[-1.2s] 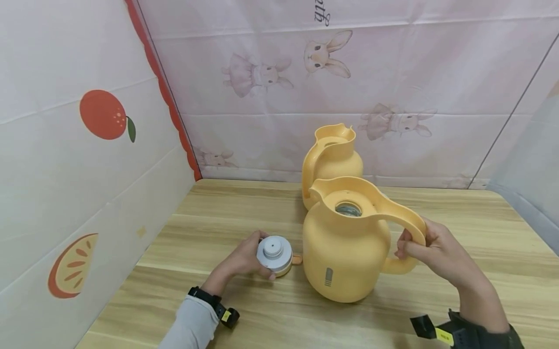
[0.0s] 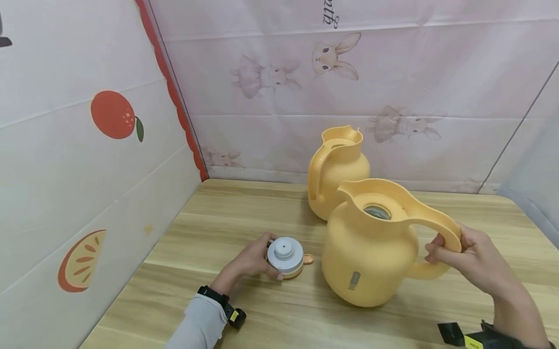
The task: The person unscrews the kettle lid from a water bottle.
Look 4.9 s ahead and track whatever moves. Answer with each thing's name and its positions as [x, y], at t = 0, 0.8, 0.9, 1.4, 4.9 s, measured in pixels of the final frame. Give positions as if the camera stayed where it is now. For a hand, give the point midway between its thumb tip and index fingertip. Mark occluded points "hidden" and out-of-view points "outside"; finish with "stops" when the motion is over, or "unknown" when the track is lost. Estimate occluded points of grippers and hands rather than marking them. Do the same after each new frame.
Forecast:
large yellow kettle: [371, 246] [403, 243] [407, 244] [429, 241] hidden
round white and yellow kettle lid: [286, 257] [314, 252] [317, 252] [334, 249] [408, 246]
left hand: [278, 257] [306, 254] [309, 254] [324, 250] [380, 251]
right hand: [427, 252] [461, 244] [467, 242] [499, 231] unknown

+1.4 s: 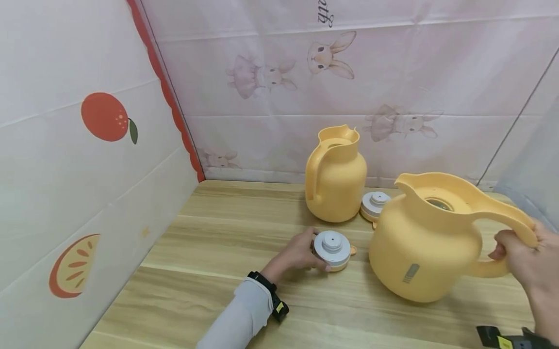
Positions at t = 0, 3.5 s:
round white and yellow kettle lid: [332, 249] [406, 245]
left hand: [322, 251] [378, 251]

